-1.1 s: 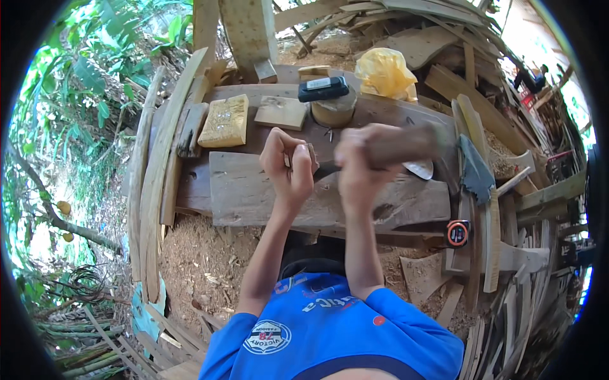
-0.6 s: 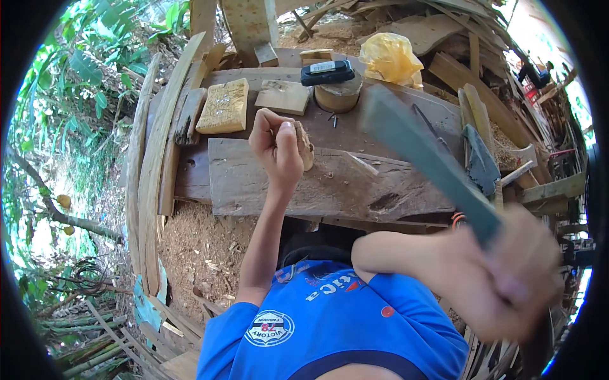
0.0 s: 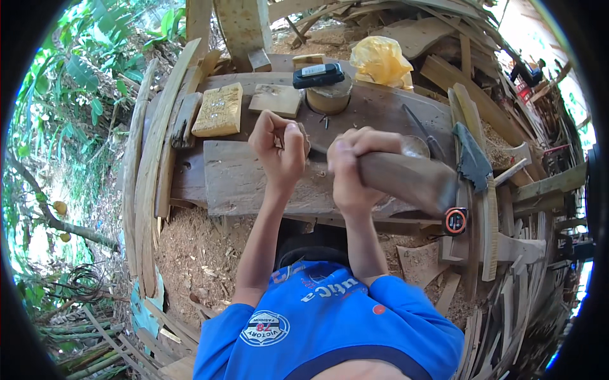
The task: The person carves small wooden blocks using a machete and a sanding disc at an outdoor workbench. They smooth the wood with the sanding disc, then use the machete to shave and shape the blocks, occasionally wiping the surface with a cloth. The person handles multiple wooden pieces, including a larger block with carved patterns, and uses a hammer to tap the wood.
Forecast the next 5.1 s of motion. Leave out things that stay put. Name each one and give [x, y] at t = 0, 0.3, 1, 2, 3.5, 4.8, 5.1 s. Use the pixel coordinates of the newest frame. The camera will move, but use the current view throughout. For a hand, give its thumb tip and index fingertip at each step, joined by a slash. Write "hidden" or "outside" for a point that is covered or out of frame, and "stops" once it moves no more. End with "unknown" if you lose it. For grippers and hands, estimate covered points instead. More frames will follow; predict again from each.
machete with wooden handle: [366, 169] [446, 212] [392, 161] [430, 194] [458, 77] outside [353, 48]
long pale wooden stick: [303, 141] [292, 150] [280, 175] [295, 170] [333, 141] [316, 131] [320, 136]
left hand: [289, 124]/[288, 137] [272, 126]/[275, 136] [264, 193]/[255, 185] [300, 182]/[295, 156] [334, 161]/[330, 131] [335, 87]/[334, 88] [360, 92]/[352, 96]
right hand: [345, 148]/[365, 157] [488, 270]/[493, 271] [388, 131]/[395, 136] [493, 213]/[496, 180] [519, 8]/[513, 26] outside outside

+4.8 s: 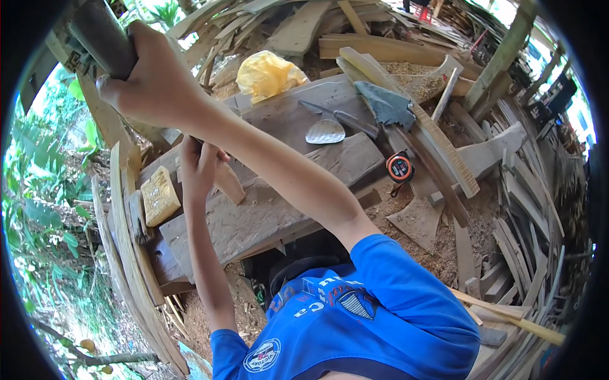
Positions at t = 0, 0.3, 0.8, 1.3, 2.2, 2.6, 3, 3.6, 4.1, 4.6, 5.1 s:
machete with wooden handle: [138, 85] [193, 101] [203, 83] [239, 67] [246, 106] [264, 139] [259, 188] [248, 181] stops
long pale wooden stick: [223, 175] [225, 178] [239, 154] [224, 173] [241, 197] [218, 227] [207, 228] [195, 217] stops
thick rectangular wooden block: [172, 135] [172, 135] [172, 135] [172, 135] [172, 135] [172, 135] [172, 135] [172, 135] [168, 135] [182, 170] [281, 198]
left hand: [211, 134]/[214, 134] [230, 125]/[230, 131] [257, 160]/[248, 158] [241, 170]/[234, 169] [248, 202]/[236, 197] [239, 225]/[218, 216] [209, 225]/[203, 213] [177, 139]/[173, 135] [162, 133]/[170, 134] [186, 192]/[172, 158] [235, 226]/[226, 194]
right hand: [108, 85]/[131, 63] [120, 54]/[131, 40] [129, 51]/[145, 45] outside [175, 61]/[192, 37] [250, 156]/[253, 129] [263, 218]/[247, 203] [266, 248]/[263, 235] [270, 254]/[267, 238] [267, 234]/[262, 216] [295, 204]/[302, 181]

